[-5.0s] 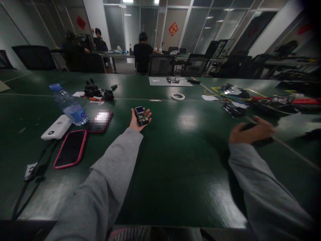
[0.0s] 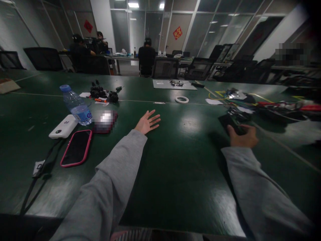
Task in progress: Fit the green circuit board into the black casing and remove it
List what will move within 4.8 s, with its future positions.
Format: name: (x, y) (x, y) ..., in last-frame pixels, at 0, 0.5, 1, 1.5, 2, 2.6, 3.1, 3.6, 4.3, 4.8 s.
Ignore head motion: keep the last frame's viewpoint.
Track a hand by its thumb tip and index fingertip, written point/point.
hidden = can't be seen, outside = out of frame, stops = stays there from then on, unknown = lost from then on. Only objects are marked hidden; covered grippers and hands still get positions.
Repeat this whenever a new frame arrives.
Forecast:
green circuit board with small screen: (239, 126) hidden hidden hidden (156, 119) (156, 118) (157, 118) (150, 120) stops
black plastic casing: (235, 125) (156, 119) (156, 116) (157, 117) (157, 118) (157, 118) (158, 117) (149, 119) stops
left hand: (149, 111)/(155, 111) (154, 117)/(155, 115) (154, 116)/(151, 113) (155, 117)/(151, 113) (155, 118)/(152, 114) (154, 116)/(151, 114) (156, 120)/(151, 114) (140, 108)/(154, 113) unknown
right hand: (227, 128)/(239, 125) (163, 116)/(162, 119) (162, 115)/(159, 118) (160, 119)/(159, 117) (160, 120)/(161, 117) (161, 119)/(163, 118) (161, 119)/(164, 119) (154, 118)/(156, 121) (143, 126)/(148, 116) (145, 125)/(149, 116)

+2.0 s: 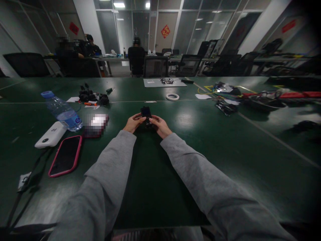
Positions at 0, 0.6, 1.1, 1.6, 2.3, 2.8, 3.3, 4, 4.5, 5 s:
green circuit board with small screen: (146, 118) (146, 118) (147, 117) (140, 120) (136, 118) (138, 119) hidden hidden (133, 119) (134, 119)
black plastic casing: (146, 117) (146, 117) (147, 116) (138, 119) (135, 119) (137, 119) (138, 119) (139, 116) (144, 116) (146, 115)
left hand: (145, 118)/(142, 114) (144, 115)/(141, 113) (146, 120)/(142, 114) (129, 109)/(144, 113) unknown
right hand: (150, 119)/(152, 116) (150, 118)/(153, 117) (151, 118)/(154, 118) (144, 118)/(147, 120) (133, 126)/(138, 116) (136, 125)/(139, 116) (136, 126)/(139, 116) (140, 122)/(144, 112) (151, 114)/(150, 115) (150, 114)/(149, 116)

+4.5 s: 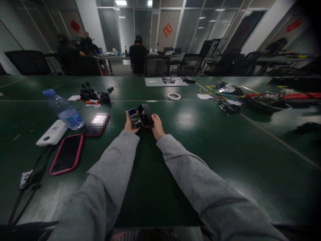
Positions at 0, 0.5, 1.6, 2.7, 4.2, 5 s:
black plastic casing: (145, 115) (148, 114) (144, 115) (145, 115) (145, 115) (234, 123)
left hand: (127, 111)/(140, 110) (127, 111)/(140, 110) (128, 110)/(142, 109) (137, 112)/(143, 108) (130, 109)/(137, 107) (130, 109)/(139, 107)
right hand: (152, 114)/(151, 114) (151, 113)/(150, 115) (147, 117)/(145, 112) (151, 115)/(148, 110) (140, 127)/(148, 113) (231, 130)/(250, 126)

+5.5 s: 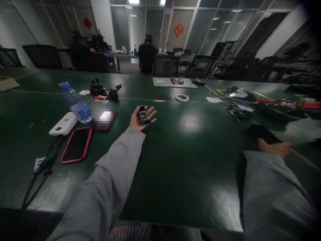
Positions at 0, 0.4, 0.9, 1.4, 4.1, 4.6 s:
green circuit board with small screen: (143, 116) (144, 116) (144, 115) (152, 114) hidden hidden
black plastic casing: (256, 132) (263, 135) (263, 135) (263, 135) (263, 135) (210, 125)
left hand: (140, 106)/(148, 106) (142, 107)/(147, 107) (141, 107)/(148, 109) (140, 106)/(150, 108) (147, 109)/(152, 107) (147, 109)/(152, 107)

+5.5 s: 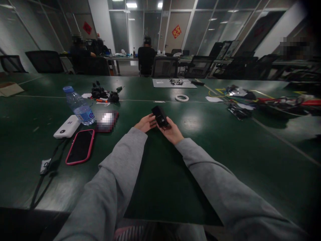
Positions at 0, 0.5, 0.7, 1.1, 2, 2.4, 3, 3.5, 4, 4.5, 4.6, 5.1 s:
right hand: (167, 117)/(168, 118) (164, 117)/(163, 116) (162, 118)/(161, 117) (159, 121)/(159, 117) (160, 121)/(161, 118) (160, 121)/(161, 118) (159, 122)/(161, 117) (159, 123)/(160, 118) (159, 122)/(161, 118) (158, 123)/(158, 119) stops

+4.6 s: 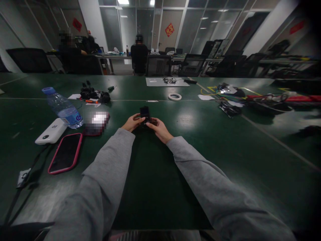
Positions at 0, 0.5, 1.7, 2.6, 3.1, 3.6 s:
left hand: (144, 118)/(143, 114) (143, 113)/(144, 116) (143, 117)/(144, 113) (139, 111)/(147, 115) (141, 111)/(149, 114) unknown
right hand: (147, 124)/(150, 119) (149, 125)/(151, 118) (147, 121)/(151, 118) (145, 126)/(146, 117) (144, 126)/(147, 115) (143, 125)/(151, 113)

